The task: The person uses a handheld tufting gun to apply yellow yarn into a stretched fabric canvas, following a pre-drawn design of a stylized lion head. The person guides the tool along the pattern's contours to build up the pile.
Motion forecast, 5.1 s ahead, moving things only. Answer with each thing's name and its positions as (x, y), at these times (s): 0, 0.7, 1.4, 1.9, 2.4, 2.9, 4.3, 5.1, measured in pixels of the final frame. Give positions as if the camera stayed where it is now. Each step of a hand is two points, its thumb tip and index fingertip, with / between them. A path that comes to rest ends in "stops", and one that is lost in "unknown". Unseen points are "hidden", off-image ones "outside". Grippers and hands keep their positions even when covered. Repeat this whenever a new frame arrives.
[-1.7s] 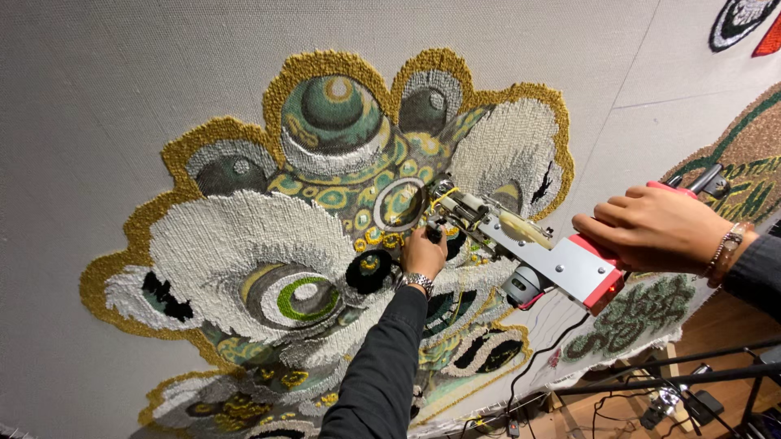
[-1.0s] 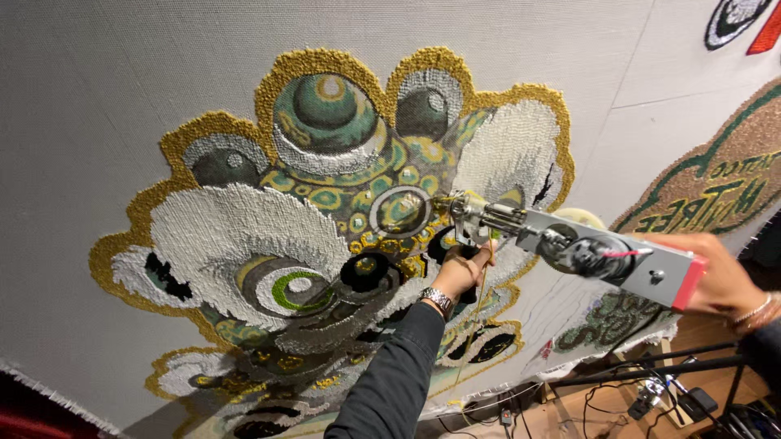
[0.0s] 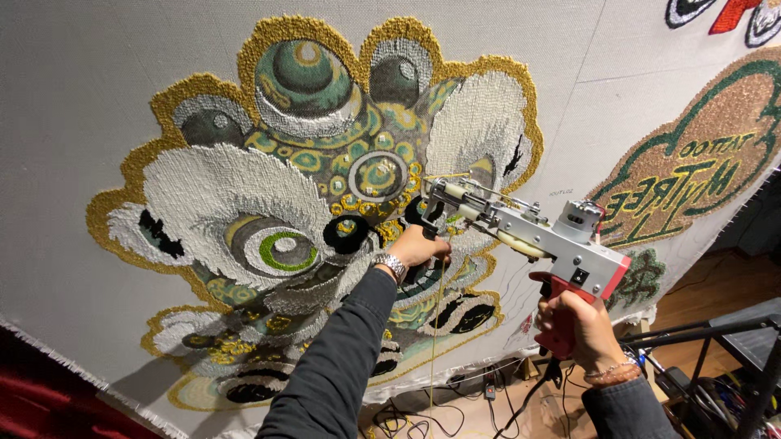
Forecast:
silver and red tufting gun: (549, 244) (539, 234) (507, 213) (502, 214) (504, 218) (500, 219) (501, 218) (493, 218)
yellow yarn strand: (436, 311) (430, 307) (411, 280) (403, 277) (400, 276) (400, 281) (447, 269) (444, 262)
left hand: (448, 247)/(443, 250) (440, 242)/(430, 245) (423, 219)/(419, 226) (413, 221)/(406, 227) (409, 228)/(401, 230) (418, 209)/(392, 207) (406, 201)/(393, 199) (408, 199)/(396, 203)
right hand: (559, 302)/(542, 288) (549, 289)/(527, 273) (501, 258)/(483, 247) (490, 255)/(477, 242) (493, 262)/(477, 247) (484, 254)/(472, 250) (484, 259)/(474, 258) (488, 268)/(492, 257)

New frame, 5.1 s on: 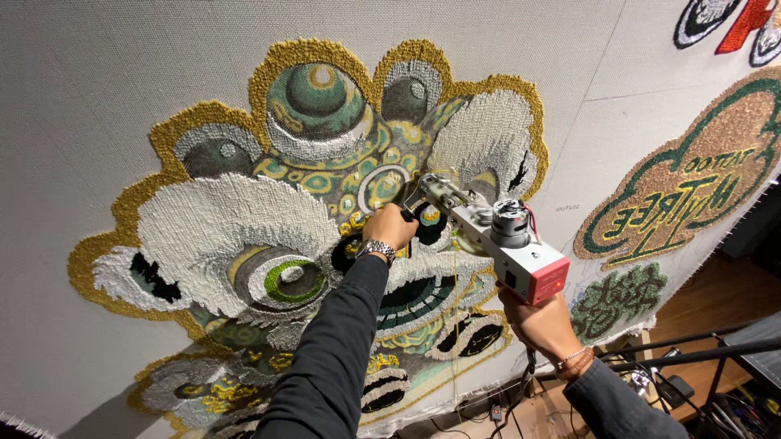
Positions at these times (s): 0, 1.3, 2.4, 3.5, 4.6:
silver and red tufting gun: (503, 240) (494, 254) (535, 245) (569, 262) (501, 328)
yellow yarn strand: (455, 287) (417, 283) (426, 200) (464, 333) (437, 411)
left hand: (414, 222)/(401, 226) (415, 226)/(410, 224) (442, 229)/(427, 235) (477, 253)/(474, 264) (436, 349)/(424, 339)
right hand: (503, 292)/(505, 281) (542, 297)/(537, 260) (584, 236)/(549, 201) (589, 322)/(564, 301) (540, 358)/(527, 372)

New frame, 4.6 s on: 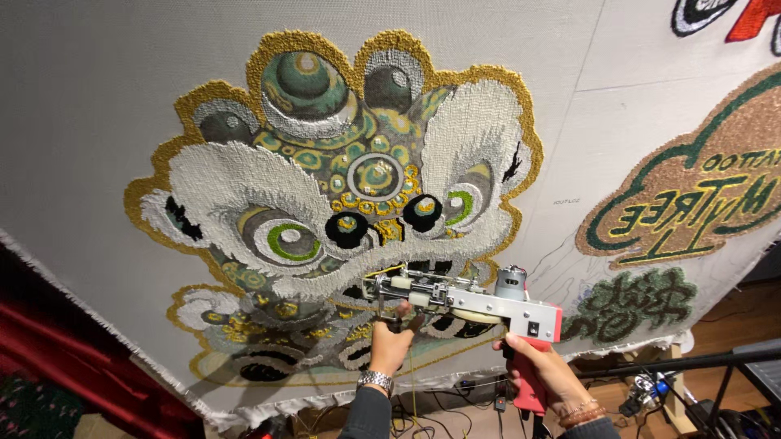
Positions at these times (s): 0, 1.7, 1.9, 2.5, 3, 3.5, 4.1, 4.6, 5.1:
silver and red tufting gun: (482, 306) (468, 313) (394, 309) (407, 308) (397, 315) (450, 306) (504, 306) (522, 279) (534, 242)
yellow yarn strand: (409, 372) (480, 346) (543, 387) (540, 343) (536, 290) (427, 405) (417, 378) (435, 345) (429, 303)
left hand: (420, 318)/(412, 308) (399, 308)/(406, 318) (347, 310)/(352, 313) (360, 311)/(356, 319) (347, 319)/(347, 321) (379, 306)/(382, 308) (425, 321)/(419, 332) (440, 289)/(428, 301) (441, 247)/(429, 261)
right hand: (510, 337)/(498, 350) (575, 391)/(582, 375) outside/(742, 431) (651, 242)/(650, 254) (571, 227)/(559, 237) (499, 354)/(485, 338) (538, 333)/(529, 341) (548, 314)/(526, 324) (540, 280)/(531, 286)

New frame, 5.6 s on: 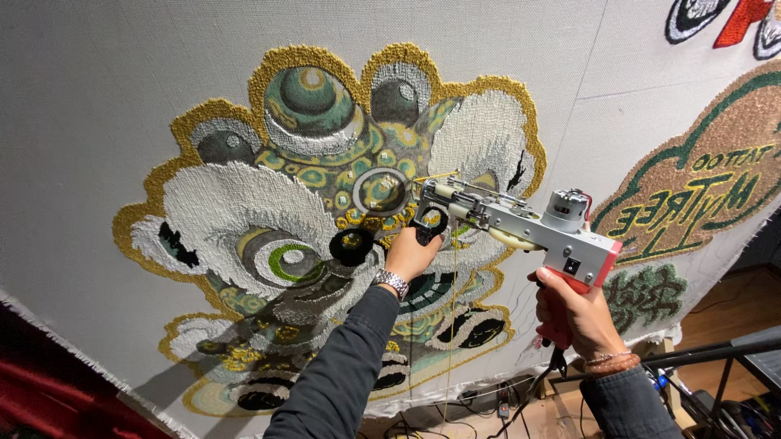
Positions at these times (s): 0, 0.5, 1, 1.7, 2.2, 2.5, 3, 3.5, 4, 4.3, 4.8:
silver and red tufting gun: (537, 237) (535, 236) (522, 227) (484, 217) (480, 217) (481, 219) (484, 217) (498, 216) (567, 233) (558, 230) (548, 223)
yellow yarn strand: (450, 305) (446, 305) (441, 300) (426, 285) (428, 280) (430, 279) (433, 284) (432, 294) (444, 314) (442, 312) (440, 308)
left hand: (442, 237)/(430, 244) (441, 236)/(428, 241) (433, 229)/(422, 239) (402, 214)/(392, 217) (401, 214)/(394, 213) (401, 211)/(392, 210) (401, 211)/(386, 203) (429, 212)/(412, 200) (467, 237)/(471, 237) (462, 234)/(466, 234) (455, 238)/(453, 245)
right hand: (544, 272)/(535, 281) (541, 272)/(532, 280) (523, 264)/(525, 271) (482, 256)/(492, 227) (478, 256)/(488, 226) (478, 255)/(488, 223) (479, 255)/(495, 219) (497, 254)/(508, 252) (575, 277)/(569, 281) (568, 275)/(567, 286) (554, 265)/(543, 268)

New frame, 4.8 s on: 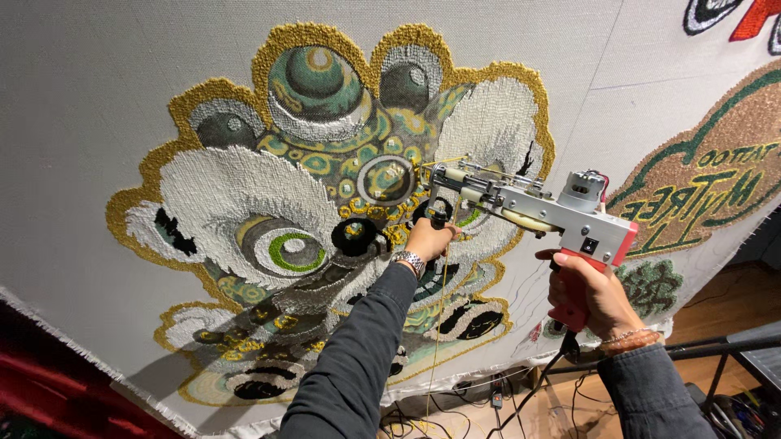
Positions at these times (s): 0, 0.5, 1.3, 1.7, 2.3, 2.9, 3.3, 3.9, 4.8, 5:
silver and red tufting gun: (553, 216) (549, 214) (548, 218) (559, 221) (553, 219) (507, 208) (498, 210) (497, 208) (538, 200) (561, 219)
yellow yarn strand: (441, 299) (437, 297) (440, 298) (444, 299) (442, 301) (433, 284) (428, 282) (438, 279) (432, 281) (451, 294)
left hand: (456, 228)/(454, 235) (449, 228)/(446, 234) (457, 228)/(448, 240) (460, 234)/(454, 242) (457, 227)/(449, 240) (427, 210)/(419, 213) (415, 202)/(406, 202) (414, 198)/(405, 201) (456, 203)/(456, 198) (470, 212)/(451, 206)
right hand: (560, 258)/(547, 261) (554, 253)/(545, 255) (554, 258)/(551, 263) (566, 264)/(564, 272) (561, 256)/(549, 260) (509, 241)/(520, 229) (496, 246)/(509, 214) (497, 246)/(508, 223) (542, 244)/(540, 250) (565, 262)/(562, 271)

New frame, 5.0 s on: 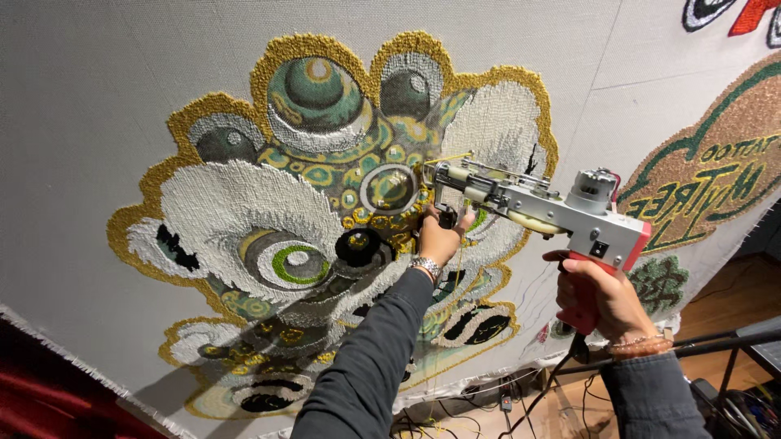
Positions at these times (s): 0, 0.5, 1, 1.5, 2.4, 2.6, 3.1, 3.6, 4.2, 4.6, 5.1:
silver and red tufting gun: (561, 219) (566, 228) (559, 229) (569, 227) (593, 227) (594, 229) (566, 221) (562, 217) (541, 205) (503, 209) (503, 207)
yellow yarn strand: (454, 299) (453, 306) (447, 310) (455, 312) (463, 308) (464, 306) (455, 304) (452, 299) (445, 290) (436, 289) (439, 279)
left hand: (471, 215)/(451, 210) (472, 229)/(468, 233) (462, 236)/(463, 239) (467, 240)/(471, 244) (475, 235)/(478, 236) (484, 232)/(478, 235) (472, 230)/(469, 237) (469, 226)/(465, 233) (458, 218)/(452, 226) (423, 210)/(410, 221) (421, 202)/(414, 210)
right hand: (568, 262)/(565, 272) (573, 275)/(571, 283) (566, 272)/(565, 282) (580, 273)/(577, 280) (601, 278)/(574, 268) (601, 278)/(572, 269) (577, 265)/(574, 276) (570, 260)/(563, 269) (546, 251)/(540, 252) (506, 246)/(516, 223) (506, 246)/(515, 218)

